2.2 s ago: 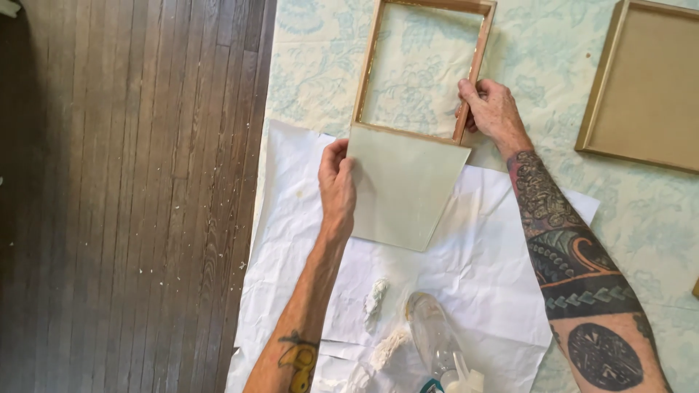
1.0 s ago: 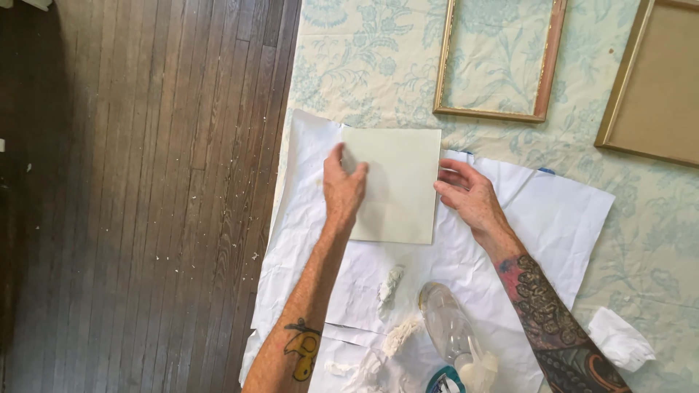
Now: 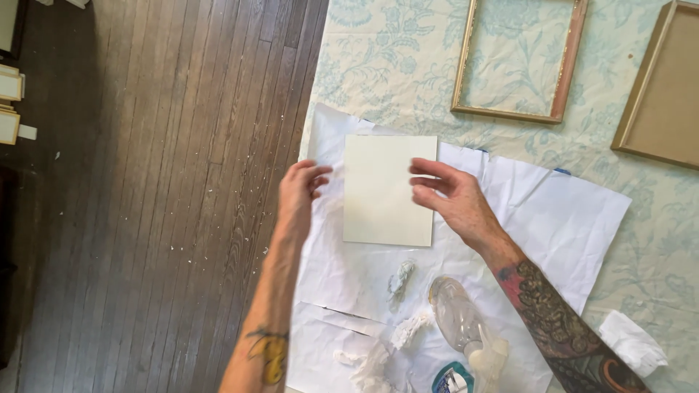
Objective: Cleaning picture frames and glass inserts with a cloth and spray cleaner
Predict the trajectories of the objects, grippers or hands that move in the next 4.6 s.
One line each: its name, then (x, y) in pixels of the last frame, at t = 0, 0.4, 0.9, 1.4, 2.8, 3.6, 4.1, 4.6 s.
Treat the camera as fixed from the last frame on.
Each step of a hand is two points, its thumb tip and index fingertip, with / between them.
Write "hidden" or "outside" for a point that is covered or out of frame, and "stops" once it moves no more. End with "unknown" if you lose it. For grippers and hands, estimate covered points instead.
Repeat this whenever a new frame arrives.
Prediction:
white backing board: (390, 190) (389, 189) (410, 166) (419, 169) outside outside outside outside
clear glass pane: (366, 196) (292, 287) (332, 272) (324, 285) outside stops
large crumpled white tissue: (369, 367) (369, 367) (369, 367) (369, 367) outside outside outside outside
left hand: (316, 170)/(313, 161) (234, 252)/(236, 243) (286, 236)/(288, 230) (286, 244)/(287, 222) outside outside outside outside
right hand: (412, 191)/(412, 161) (411, 188)/(411, 130) (442, 126)/(446, 115) (520, 158)/(518, 139) outside outside outside outside

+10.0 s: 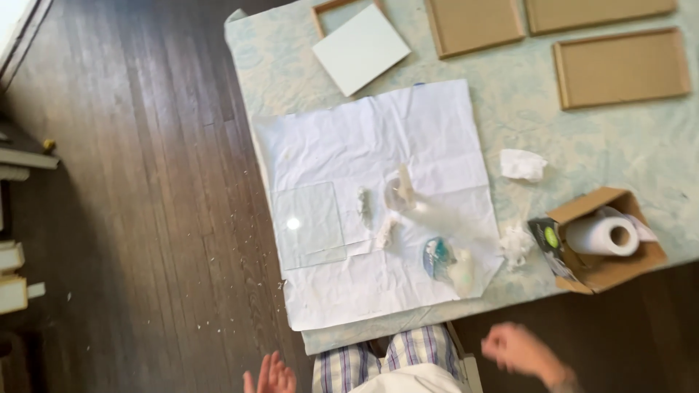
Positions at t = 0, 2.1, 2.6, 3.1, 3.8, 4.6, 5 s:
folded white paper towel: (522, 165) (522, 165) (522, 165) (522, 165) (522, 165) (512, 161) (514, 236)
small dirty grey paper wad: (364, 204) (355, 300) (347, 299) stops
right hand: (483, 343)/(489, 352) (357, 321)/(368, 300) (376, 390)/(376, 383) (381, 342)/(380, 336) (468, 314)/(466, 315) (504, 182)/(503, 173) (486, 310)/(491, 294)

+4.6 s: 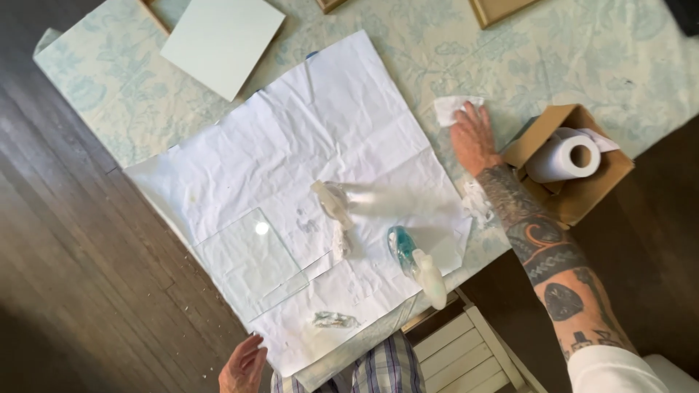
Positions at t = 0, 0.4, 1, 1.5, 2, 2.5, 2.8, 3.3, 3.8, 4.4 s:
clear glass pane: (252, 264) (252, 264) (252, 264) (248, 265) (230, 273) (265, 277) (290, 289) (282, 304) (202, 311) (208, 294)
folded white paper towel: (457, 109) (488, 248) (157, 266) (210, 232) (124, 293) (138, 381) outside outside (159, 335) (175, 326)
left hand: (264, 351)/(259, 336) (263, 316)/(246, 285) (168, 264)/(168, 256) (217, 232)/(213, 235) (141, 293)/(153, 294) (163, 378)/(175, 372) outside/(195, 388) outside (187, 329)/(200, 326) (162, 323)/(184, 308)
right hand: (456, 133)/(451, 123) (485, 323)/(484, 303) (251, 331)/(272, 315) (258, 311)/(273, 304) (249, 303)/(263, 287) (254, 293)/(256, 275) (270, 299)/(276, 285) (271, 314)/(276, 295) (200, 318)/(194, 303) (318, 246)/(363, 210)

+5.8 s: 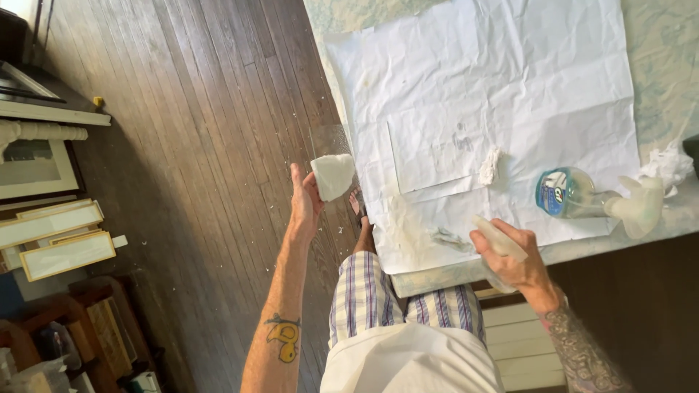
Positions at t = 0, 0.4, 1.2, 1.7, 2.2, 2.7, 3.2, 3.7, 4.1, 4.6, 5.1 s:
clear glass pane: (355, 164) (356, 165) (353, 166) (350, 164) (355, 161) (369, 152) (368, 155) (367, 157) (359, 168) stops
folded white paper towel: (333, 176) (332, 178) (332, 178) (331, 176) (333, 173) (344, 159) (343, 165) stops
small white paper wad: (490, 166) (490, 166) (502, 170) (396, 136) (348, 134) (412, 137) (410, 131) (401, 126) (298, 166) (306, 186) (304, 208)
clear spray bottle: (500, 257) (560, 178) (537, 106) stops
left hand: (290, 168)/(329, 168) (297, 166)/(331, 167) (297, 164)/(328, 169) (288, 170)/(324, 169) (312, 178)/(323, 167) (335, 160)/(340, 153) (333, 170)/(337, 158) (326, 169)/(329, 157) (299, 167)/(322, 171) (280, 156)/(321, 161) (284, 148)/(330, 156)
right hand: (468, 242)/(476, 250) (542, 153)/(542, 156) (493, 168)/(507, 159) (389, 137)/(390, 127) (351, 145)/(351, 135) (409, 143)/(413, 134) (404, 132)/(405, 124) (391, 132)/(392, 124) (390, 146)/(391, 140) (318, 190)/(316, 178) (328, 212)/(317, 197)

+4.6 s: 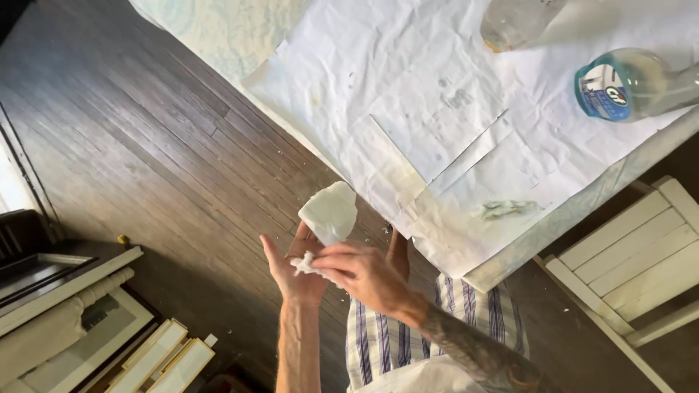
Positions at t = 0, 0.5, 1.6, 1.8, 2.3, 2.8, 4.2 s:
folded white paper towel: (330, 212) (330, 217) (331, 223) (327, 218) (326, 213) (329, 220) (315, 230)
small white paper wad: (306, 264) (319, 287) (330, 263) (335, 211) (321, 231) (355, 177) (280, 196)
right hand: (321, 263)/(310, 253) (345, 277)/(323, 272) (341, 274)/(328, 272) (354, 217)/(340, 212) (348, 225)/(338, 216) (355, 181)/(347, 175) (306, 196)/(297, 195)

